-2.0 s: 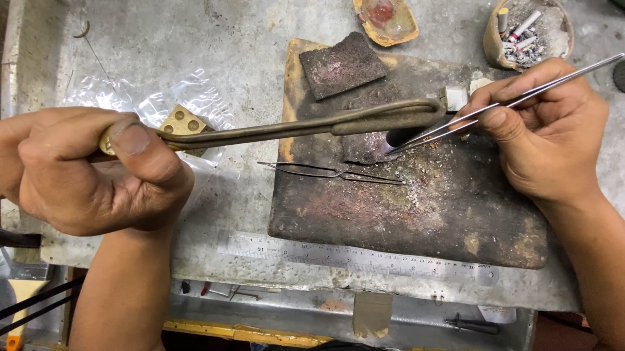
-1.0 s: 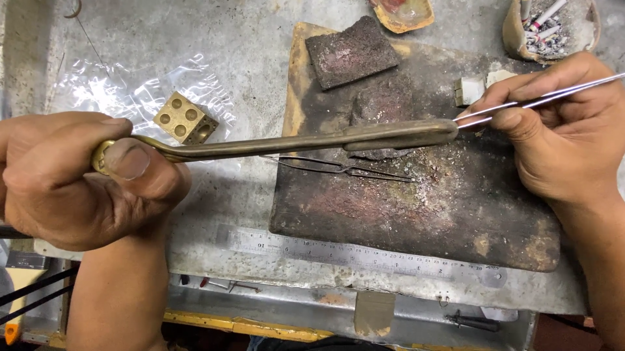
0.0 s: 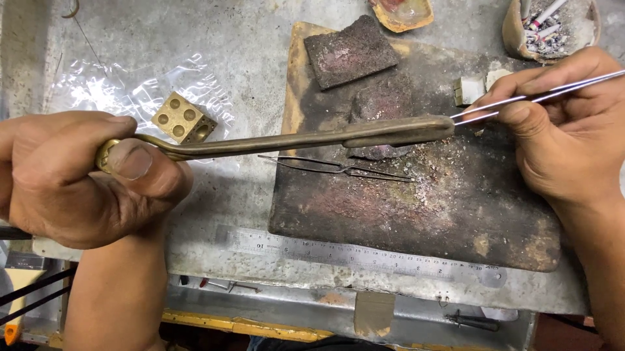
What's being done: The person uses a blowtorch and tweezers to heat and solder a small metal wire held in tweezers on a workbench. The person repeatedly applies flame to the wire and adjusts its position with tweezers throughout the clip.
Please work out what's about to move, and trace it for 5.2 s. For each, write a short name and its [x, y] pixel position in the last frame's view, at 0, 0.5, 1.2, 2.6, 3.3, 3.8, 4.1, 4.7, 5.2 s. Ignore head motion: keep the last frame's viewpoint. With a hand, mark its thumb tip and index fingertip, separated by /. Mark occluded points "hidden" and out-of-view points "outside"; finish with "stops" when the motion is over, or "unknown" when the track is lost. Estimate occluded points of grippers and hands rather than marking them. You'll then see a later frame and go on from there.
brass blowtorch: [273, 143] [272, 142] [278, 146] [310, 175] [310, 172] [310, 174] stops
long silver tweezers: [520, 101] [520, 105] [538, 108] [545, 120] stops
left hand: [134, 137]/[113, 119] [131, 134]/[117, 114] [130, 140]/[124, 117] [187, 172]/[174, 148] [183, 168]/[166, 146] [183, 176]/[164, 148] [187, 177]/[164, 151] [190, 168]/[166, 144] [192, 169]/[168, 143]
right hand: [510, 108]/[540, 88] [502, 115]/[532, 94] [534, 117]/[554, 95] [533, 129]/[550, 110] [523, 133]/[544, 116] stops

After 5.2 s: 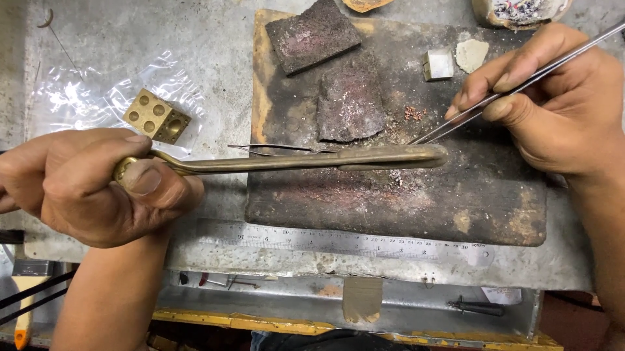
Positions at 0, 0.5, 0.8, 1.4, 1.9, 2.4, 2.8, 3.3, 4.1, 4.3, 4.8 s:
brass blowtorch: [277, 163] [278, 160] [278, 158] [276, 153] [271, 137] [277, 154] [277, 154] [275, 142] [278, 153] stops
left hand: [156, 160]/[131, 136] [149, 162]/[128, 137] [144, 159]/[128, 136] [139, 148]/[124, 130] [136, 133]/[124, 117] [146, 152]/[136, 131] [145, 153]/[136, 133] [142, 140]/[127, 122] [145, 153]/[139, 135] [141, 150]/[140, 132] [140, 150]/[140, 135]

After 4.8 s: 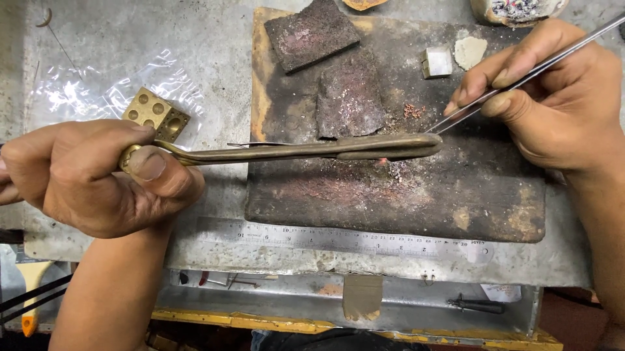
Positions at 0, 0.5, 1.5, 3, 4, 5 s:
brass blowtorch: [277, 152] [277, 151] [264, 130] outside stops
dark cross-locking tweezers: [276, 143] [276, 143] [276, 143] [276, 143] [307, 157] [308, 159]
left hand: [140, 149]/[140, 135] [146, 152]/[140, 133] [114, 134]/[115, 115] [261, 140]/[234, 129] [288, 158]/[278, 154] [288, 161]/[278, 154]

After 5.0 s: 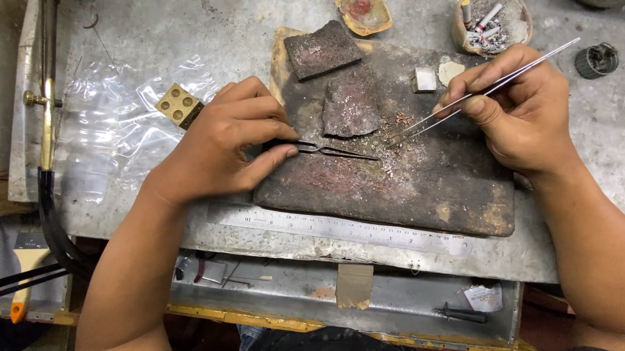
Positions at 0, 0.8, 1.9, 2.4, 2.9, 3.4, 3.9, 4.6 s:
long silver tweezers: [485, 93] [490, 93] [492, 92] [481, 102] [486, 97] [483, 101] [482, 103] [502, 136]
right hand: [465, 101]/[484, 86] [473, 104]/[490, 87] [470, 100]/[493, 87] [465, 114]/[482, 96] [467, 111]/[486, 93] [467, 112]/[484, 96] [465, 115]/[482, 97] [490, 134]/[518, 129]

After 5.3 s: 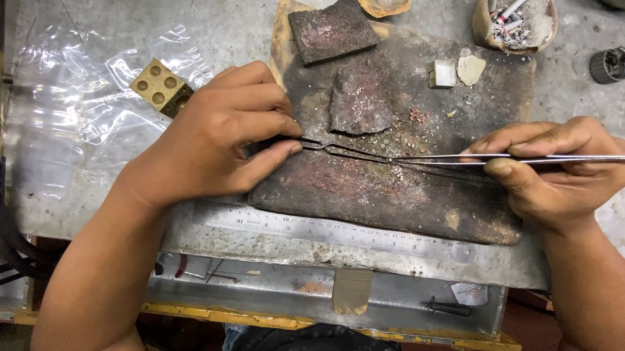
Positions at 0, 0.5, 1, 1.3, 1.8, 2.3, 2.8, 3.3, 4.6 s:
long silver tweezers: [513, 159] [514, 151] [508, 135] [508, 134] [512, 131] [507, 124] [514, 121] [508, 174] [509, 142]
right hand: [492, 160]/[528, 154] [503, 154]/[532, 141] [498, 141]/[520, 128] [498, 138]/[520, 126] [495, 135]/[520, 125] [509, 119]/[531, 112] [502, 105]/[534, 109] [501, 161]/[504, 168] [514, 145]/[529, 130]

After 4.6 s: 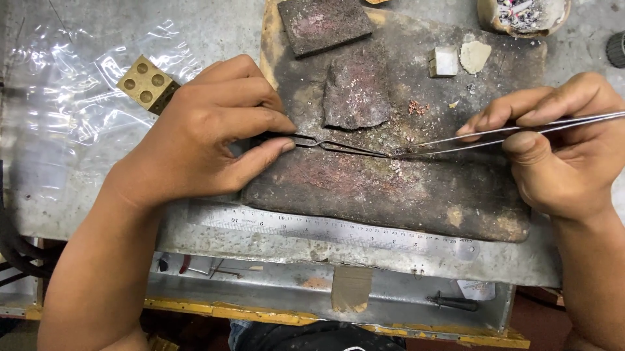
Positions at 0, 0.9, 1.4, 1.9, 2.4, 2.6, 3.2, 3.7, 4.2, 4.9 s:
long silver tweezers: [516, 134] [517, 158] [511, 180] [511, 181] [510, 180] [512, 178] [525, 168] outside [567, 156] outside
red lighter: hidden hidden hidden hidden hidden hidden hidden [577, 196] [544, 160] outside
left hand: [297, 135]/[287, 134] [298, 136]/[286, 135] [296, 134]/[284, 136] [298, 136]/[284, 135] [298, 135]/[286, 134] [298, 137]/[286, 133] [296, 135]/[287, 131] outside outside outside
right hand: [520, 137]/[538, 121] [516, 164]/[521, 151] [493, 181]/[488, 167] [494, 181]/[491, 169] [496, 177]/[494, 171] [492, 175]/[491, 168] [516, 168]/[518, 173] outside [541, 162]/[542, 141] [613, 226]/outside

